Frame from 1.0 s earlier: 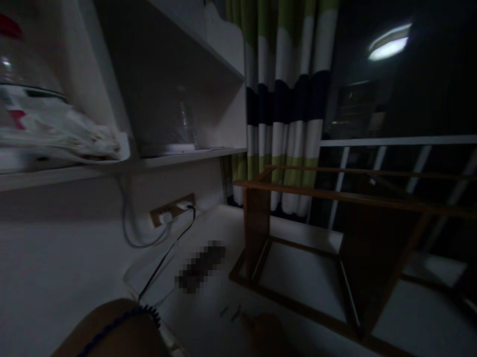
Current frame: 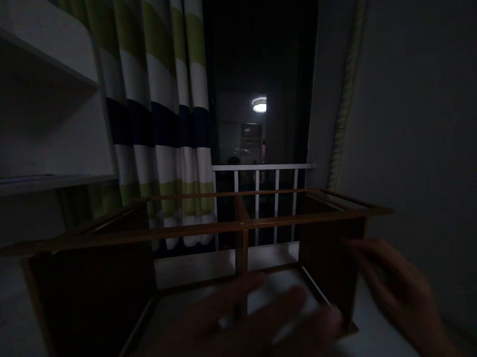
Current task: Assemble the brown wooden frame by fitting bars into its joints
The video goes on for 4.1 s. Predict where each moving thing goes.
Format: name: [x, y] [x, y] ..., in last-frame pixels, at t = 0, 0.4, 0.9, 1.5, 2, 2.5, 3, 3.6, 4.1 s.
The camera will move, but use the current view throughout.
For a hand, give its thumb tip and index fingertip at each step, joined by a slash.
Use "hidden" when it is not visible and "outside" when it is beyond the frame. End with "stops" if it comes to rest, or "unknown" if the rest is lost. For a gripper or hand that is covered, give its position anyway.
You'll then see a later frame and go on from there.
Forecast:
left hand: [237, 276]/[247, 268] [258, 242]/[254, 219] [252, 233]/[252, 218] [249, 236]/[252, 219] stops
right hand: [354, 261]/[344, 248] [372, 207]/[361, 206] [372, 208]/[363, 210] [370, 207]/[361, 209] [372, 206]/[363, 210] [370, 207]/[362, 210] [369, 206]/[361, 209] [371, 208]/[362, 212] [380, 209]/[375, 212]

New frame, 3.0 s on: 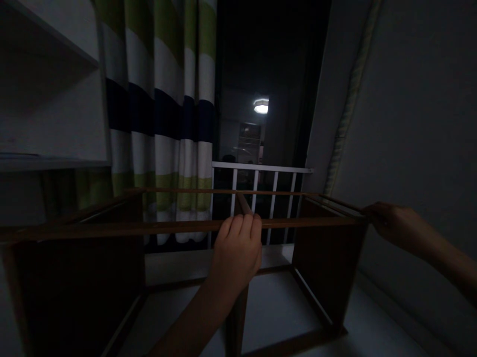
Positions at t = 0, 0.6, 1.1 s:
right hand: [369, 214]/[361, 216] [371, 215]/[361, 218] [380, 217]/[373, 219]

